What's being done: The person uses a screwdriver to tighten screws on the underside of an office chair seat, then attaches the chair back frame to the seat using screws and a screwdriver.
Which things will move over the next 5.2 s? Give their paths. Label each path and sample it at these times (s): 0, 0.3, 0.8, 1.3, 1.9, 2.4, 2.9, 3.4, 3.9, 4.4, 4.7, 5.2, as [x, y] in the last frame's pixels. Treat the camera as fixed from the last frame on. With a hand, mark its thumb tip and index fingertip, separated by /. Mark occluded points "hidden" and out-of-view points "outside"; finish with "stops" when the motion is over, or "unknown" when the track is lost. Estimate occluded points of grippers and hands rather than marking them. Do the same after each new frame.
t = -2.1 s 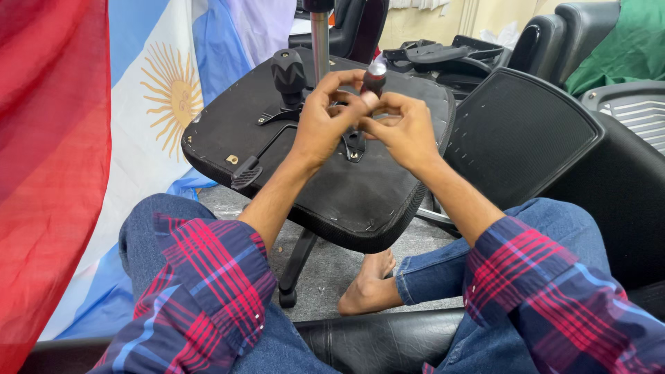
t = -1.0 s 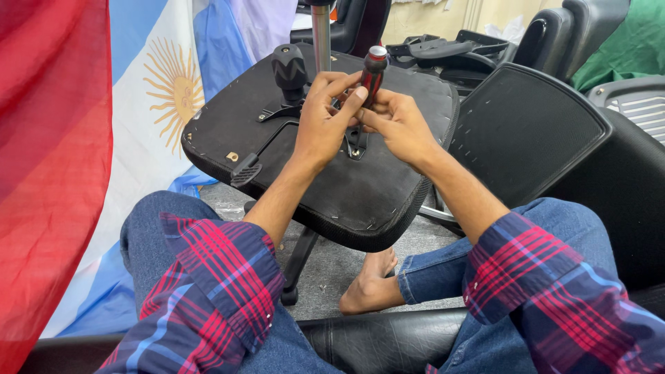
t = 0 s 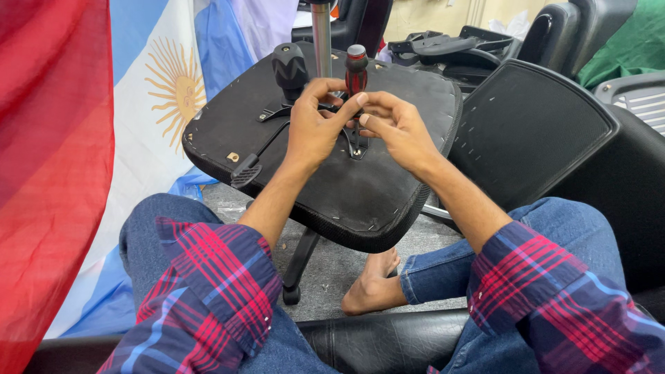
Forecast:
red and black screwdriver: [356, 95] [366, 102] [362, 99] [365, 105] [356, 95] [356, 99] [355, 93] [359, 94] [361, 100] [365, 101] [363, 97] [357, 100]
left hand: [363, 100]/[352, 91] [355, 100]/[362, 87] [360, 103]/[359, 92] [354, 106]/[356, 100] [348, 99]/[355, 90] [366, 108]/[355, 98] [358, 108]/[353, 98] [363, 117]/[349, 96] [365, 122]/[357, 107] [368, 125]/[362, 111] [371, 130]/[364, 111] [367, 126]/[350, 99]
right hand: [362, 118]/[356, 102] [354, 121]/[368, 109] [362, 121]/[355, 103] [349, 121]/[374, 115] [357, 117]/[356, 105] [354, 126]/[365, 112] [356, 100]/[350, 90] [346, 104]/[358, 93] [364, 107]/[355, 97] [356, 109]/[357, 84] [355, 104]/[359, 90] [348, 111]/[358, 92]

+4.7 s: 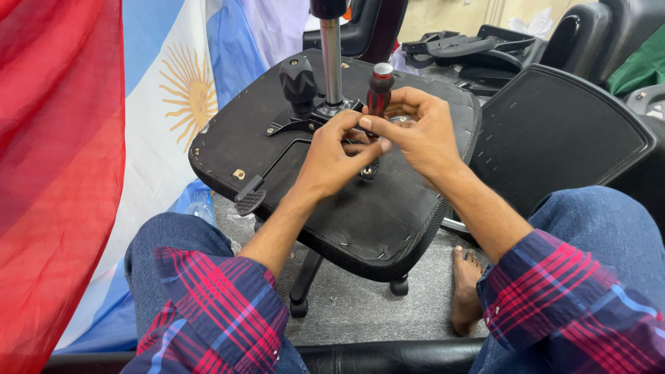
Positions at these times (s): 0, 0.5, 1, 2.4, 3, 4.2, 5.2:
red and black screwdriver: [376, 112] [370, 116] [373, 112] [450, 92] [438, 104] [479, 144] [440, 101]
black office chair seat with tilt mechanism and gas cylinder: [336, 156] [336, 156] [336, 156] [340, 150] [343, 143] [356, 145] [350, 147]
left hand: [384, 147]/[377, 127] [379, 142]/[361, 114] [376, 131]/[380, 113] [358, 160]/[351, 152] [255, 145]/[237, 139] [275, 143]/[240, 142] [373, 160]/[389, 152]
right hand: [367, 121]/[371, 106] [360, 128]/[371, 107] [371, 127]/[370, 102] [446, 82]/[452, 87] [438, 131]/[454, 135] [460, 133]/[466, 144] [429, 88]/[432, 96]

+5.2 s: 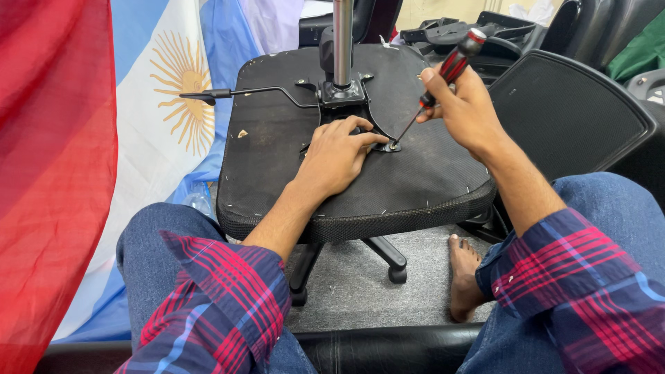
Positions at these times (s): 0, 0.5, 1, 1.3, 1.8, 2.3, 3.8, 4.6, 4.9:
red and black screwdriver: [436, 87] [418, 85] [413, 85] [413, 88] [411, 98] [416, 91] [467, 76] [467, 140] [469, 138]
black office chair seat with tilt mechanism and gas cylinder: [346, 135] [346, 135] [346, 135] [346, 135] [346, 135] [346, 135] [335, 138] [333, 135] [334, 133]
left hand: [368, 149]/[385, 141] [364, 154]/[377, 143] [402, 139]/[395, 132] [401, 140]/[393, 135] [377, 148]/[391, 139] [375, 145]/[373, 126] [305, 141]/[304, 86] [314, 130]/[301, 86] [316, 128]/[304, 85]
right hand: [425, 73]/[428, 82] [393, 85]/[402, 85] [404, 84]/[399, 69] [404, 104]/[395, 88] [402, 115]/[396, 102] [406, 108]/[403, 94] [455, 76]/[454, 72] [439, 139]/[453, 148] [439, 135]/[456, 141]

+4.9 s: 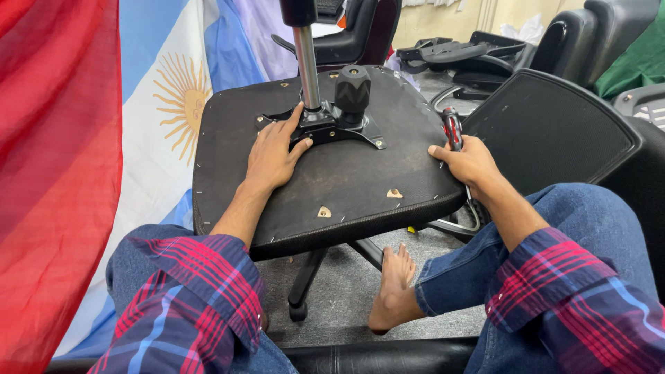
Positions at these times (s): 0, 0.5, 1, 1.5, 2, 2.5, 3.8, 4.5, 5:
red and black screwdriver: [458, 154] [463, 124] [427, 109] [411, 101] [392, 96] [397, 99] [388, 100] [449, 98] [438, 105]
left hand: [309, 144]/[298, 104] [312, 146]/[300, 100] [351, 159]/[359, 130] [357, 163]/[362, 127] [357, 165]/[362, 140] [385, 143]/[380, 137] [382, 143]/[376, 139] [352, 125]/[299, 103] [333, 130]/[303, 97]
right hand: [430, 151]/[446, 157] [455, 115]/[454, 125] [422, 101]/[421, 101] [401, 104]/[399, 100] [380, 102]/[386, 100] [383, 105]/[390, 99] [384, 112]/[388, 91] [445, 97]/[446, 95] [434, 104]/[435, 99]

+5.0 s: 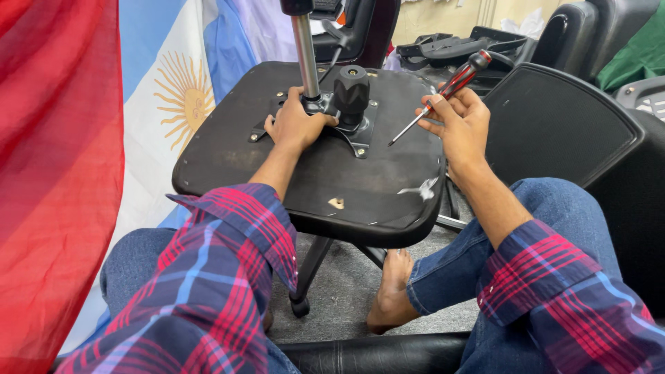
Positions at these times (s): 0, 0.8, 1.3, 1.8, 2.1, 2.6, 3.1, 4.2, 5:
red and black screwdriver: [441, 97] [444, 103] [414, 112] [415, 119] [414, 118] [409, 110] [413, 105] [391, 90] [379, 92]
black office chair seat with tilt mechanism and gas cylinder: [317, 143] [328, 140] [324, 140] [325, 141] [324, 140] [324, 138] [331, 137] [327, 137] [326, 140]
left hand: [334, 124]/[304, 92] [313, 126]/[290, 102] [301, 120]/[307, 107] [303, 114]/[311, 99] [305, 114]/[313, 106] [297, 110]/[310, 98] [302, 118]/[310, 92] [336, 112]/[313, 77] [380, 137]/[368, 129]
right hand: [437, 96]/[438, 90] [438, 103]/[444, 94] [409, 117]/[413, 102] [415, 118]/[415, 109] [412, 118]/[412, 110] [403, 116]/[406, 102] [407, 110]/[410, 95] [387, 101]/[382, 84] [380, 104]/[370, 90]

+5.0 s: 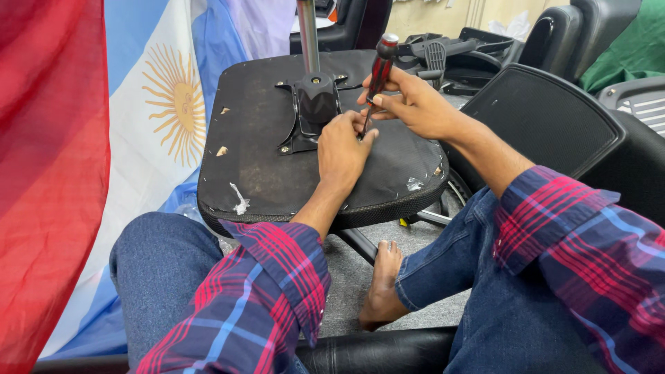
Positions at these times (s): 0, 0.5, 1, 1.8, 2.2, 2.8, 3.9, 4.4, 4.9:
red and black screwdriver: [375, 87] [372, 90] [369, 90] [366, 91] [368, 85] [367, 89] [363, 88] [465, 76] [462, 87]
left hand: [376, 132]/[364, 124] [371, 128]/[364, 122] [371, 130]/[368, 122] [368, 134]/[366, 127] [369, 131]/[370, 120] [368, 115]/[365, 110] [364, 116]/[361, 106] [342, 110]/[286, 73] [331, 116]/[293, 90]
right hand: [377, 99]/[366, 85] [373, 98]/[368, 81] [364, 100]/[362, 82] [363, 103]/[358, 83] [362, 92]/[361, 73] [359, 94]/[360, 83] [362, 99]/[368, 80] [461, 63]/[460, 68] [441, 80]/[454, 77]

